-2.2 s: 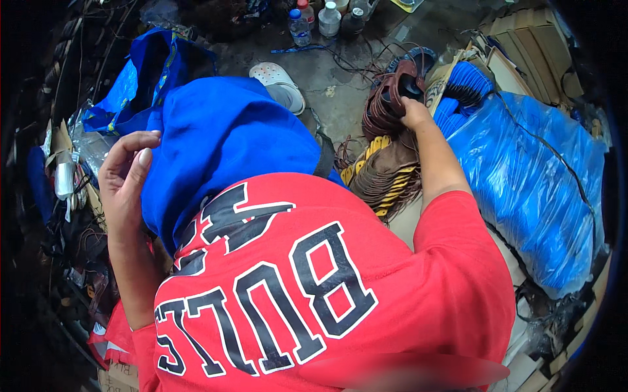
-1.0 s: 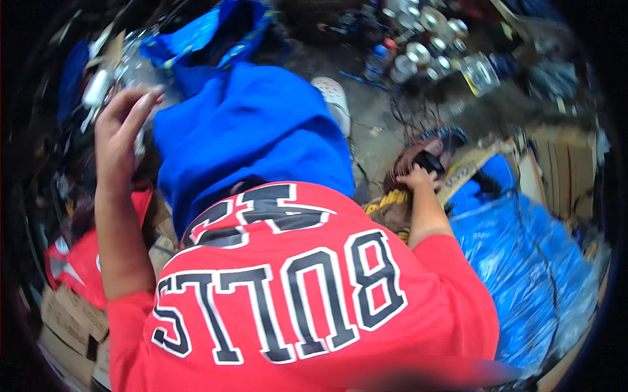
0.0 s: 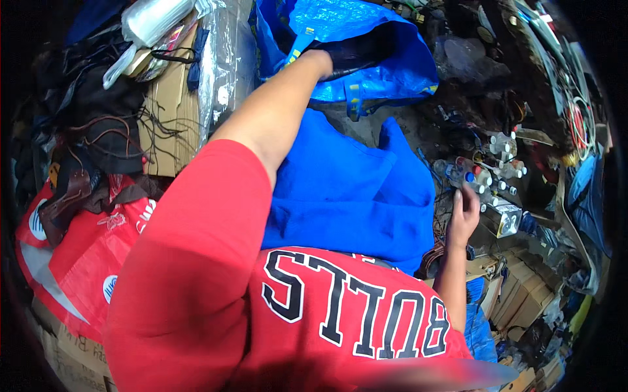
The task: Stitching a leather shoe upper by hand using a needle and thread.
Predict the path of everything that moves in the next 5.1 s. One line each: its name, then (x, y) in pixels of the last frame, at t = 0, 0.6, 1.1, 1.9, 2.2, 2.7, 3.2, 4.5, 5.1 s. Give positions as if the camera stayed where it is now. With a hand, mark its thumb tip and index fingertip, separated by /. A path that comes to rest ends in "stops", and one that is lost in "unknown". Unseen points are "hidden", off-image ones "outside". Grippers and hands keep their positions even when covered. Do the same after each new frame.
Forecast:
black and brown leather shoe upper: (355, 53) (343, 69) (404, 33) (389, 324) (418, 246) (350, 202) (336, 205) (333, 79) (482, 265)
dark stitching thread: hidden hidden (401, 33) (464, 151) (429, 135) (394, 152) (371, 164) (460, 85) (509, 139)
left hand: (321, 70)/(321, 70) (318, 84)/(317, 78) (353, 57)/(343, 50) (369, 351)/(425, 293) (361, 236)/(400, 177) (340, 217)/(373, 175) (330, 200)/(320, 169) (259, 57)/(248, 34) (438, 221)/(430, 191)
right hand: (455, 195)/(461, 188) (358, 98)/(359, 87) (446, 64)/(447, 55) (475, 332)/(514, 250) (506, 278)/(537, 272) (376, 210)/(383, 199) (368, 212)/(369, 201) (532, 339)/(528, 341) (470, 241)/(478, 187)

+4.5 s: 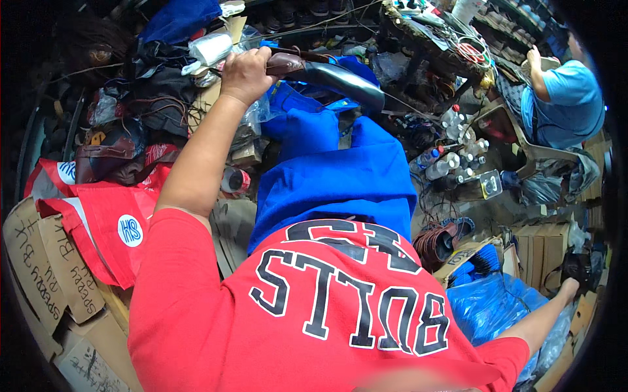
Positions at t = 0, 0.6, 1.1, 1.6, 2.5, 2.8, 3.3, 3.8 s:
black and brown leather shoe upper: (309, 73) (389, 84) (372, 153) (377, 160) (364, 167) (367, 162) (371, 162) (370, 158)
dark stitching thread: (412, 108) (410, 76) (371, 135) (395, 148) hidden hidden hidden hidden
left hand: (273, 73)/(269, 60) (358, 79)/(346, 67) (369, 183)/(373, 175) (290, 197)/(272, 170) (362, 154)/(353, 134) (369, 144)/(366, 123) (371, 140)/(366, 114) (356, 202)/(365, 163)
right hand: (571, 272)/(569, 279) (418, 132)/(412, 114) (464, 165)/(461, 157) (416, 148)/(425, 121) (399, 154)/(404, 131) (397, 152)/(400, 140) (399, 149)/(411, 159) (380, 154)/(390, 163)

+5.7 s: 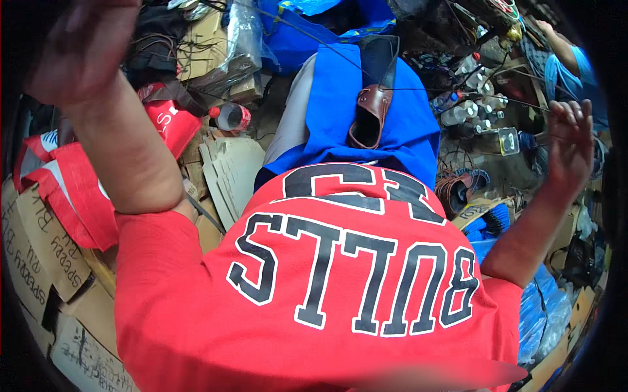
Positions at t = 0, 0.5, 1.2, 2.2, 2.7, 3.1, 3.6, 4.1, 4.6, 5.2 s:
black and brown leather shoe upper: (374, 95) (374, 95) (374, 95) (374, 95) (374, 95) (368, 114) (369, 95) stops
dark stitching thread: (422, 88) (412, 100) (531, 102) (423, 104) (414, 94) (414, 99) (399, 96) (401, 98) (407, 106) (386, 85)
steel sewing needle: hidden hidden hidden hidden hidden hidden (371, 84) (366, 121) hidden hidden
right hand: (593, 131)/(589, 105) (564, 157)/(561, 137) unknown

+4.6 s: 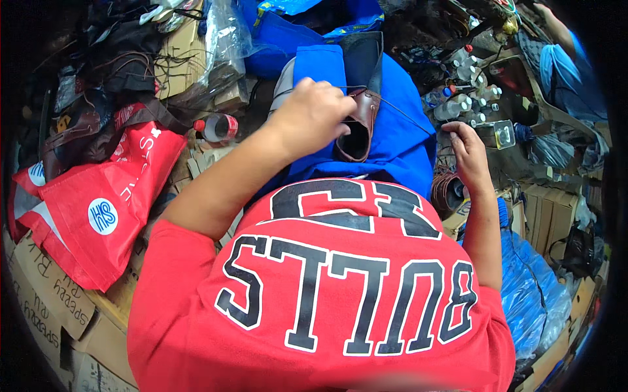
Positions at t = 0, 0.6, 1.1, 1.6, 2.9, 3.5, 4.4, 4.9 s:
dark stitching thread: (400, 112) (377, 90) (332, 89) (338, 89) (339, 88) (336, 87) (337, 86) (388, 98)
left hand: (340, 123)/(344, 110) (368, 67)/(376, 45) (370, 80)/(378, 71) (367, 77)/(383, 79) (363, 78)/(384, 82) (371, 77)/(381, 80) (366, 78)/(383, 83) (367, 92)/(363, 68)
right hand: (451, 133)/(445, 126) (394, 97)/(389, 89) (389, 96)/(384, 87) (394, 96)/(392, 88) (396, 90)/(391, 85) (396, 91)/(391, 90) (395, 85)/(394, 83) (394, 95)/(386, 86)

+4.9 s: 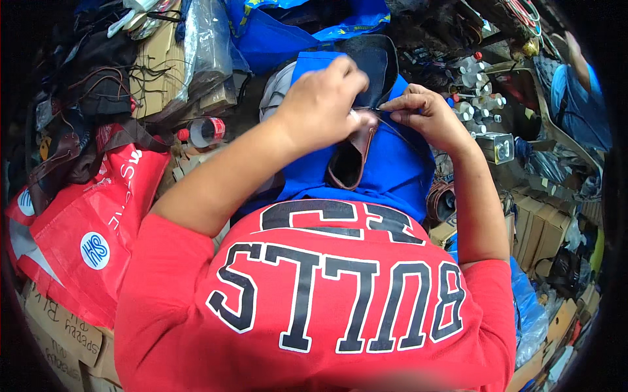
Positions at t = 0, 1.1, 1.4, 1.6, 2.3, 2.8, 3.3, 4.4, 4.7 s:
dark stitching thread: (387, 122) (363, 110) (320, 102) (329, 104) (381, 123) stops
steel sewing needle: hidden (332, 115) (325, 114) (319, 113) (358, 102) (357, 101) (360, 103) hidden hidden
left hand: (364, 117)/(362, 89) (323, 101)/(320, 95) (262, 83)/(277, 71) (297, 116)/(308, 111) (337, 100)/(351, 98) (335, 99)/(349, 97) (337, 102)/(350, 101) (335, 119)/(346, 112) (336, 115)/(347, 106)
right hand: (394, 118)/(386, 108) (389, 121)/(384, 111) (388, 133)/(378, 118) (386, 136)/(376, 117) (400, 119)/(381, 107) (399, 119)/(382, 107) (403, 121)/(381, 107) (389, 127)/(379, 112) (389, 125)/(381, 108)

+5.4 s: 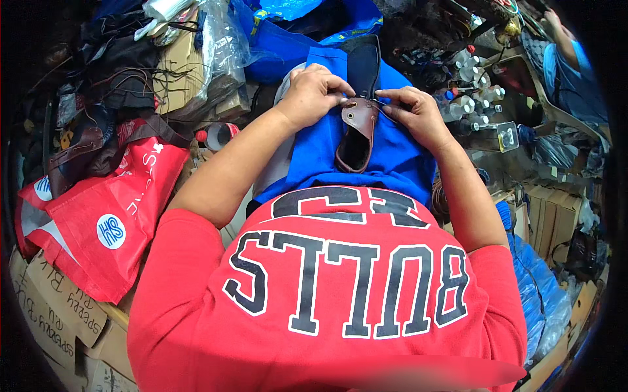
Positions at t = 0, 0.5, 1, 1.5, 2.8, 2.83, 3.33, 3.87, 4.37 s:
dark stitching thread: (380, 107) (383, 115) (337, 85) (378, 105) (398, 93) (398, 90) (371, 99) (345, 89) (354, 99)
steel sewing needle: hidden hidden hidden hidden (395, 99) (396, 98) (450, 112) (493, 127) hidden
steel sewing needle: hidden hidden (360, 94) (360, 95) hidden hidden hidden hidden (244, 79)
left hand: (343, 101)/(350, 92) (357, 100)/(360, 94) (351, 62)/(351, 55) (345, 99)/(351, 86) (346, 97)/(352, 99) (346, 97)/(352, 99) (337, 94)/(340, 94) (174, 58)/(181, 61) (218, 73)/(218, 63)
right hand: (386, 110)/(379, 94) (377, 106)/(378, 97) (382, 107)/(379, 97) (382, 109)/(379, 99) (427, 82)/(430, 80) (427, 77)/(430, 74) (389, 103)/(385, 99) (492, 122)/(491, 126) (472, 126)/(463, 124)

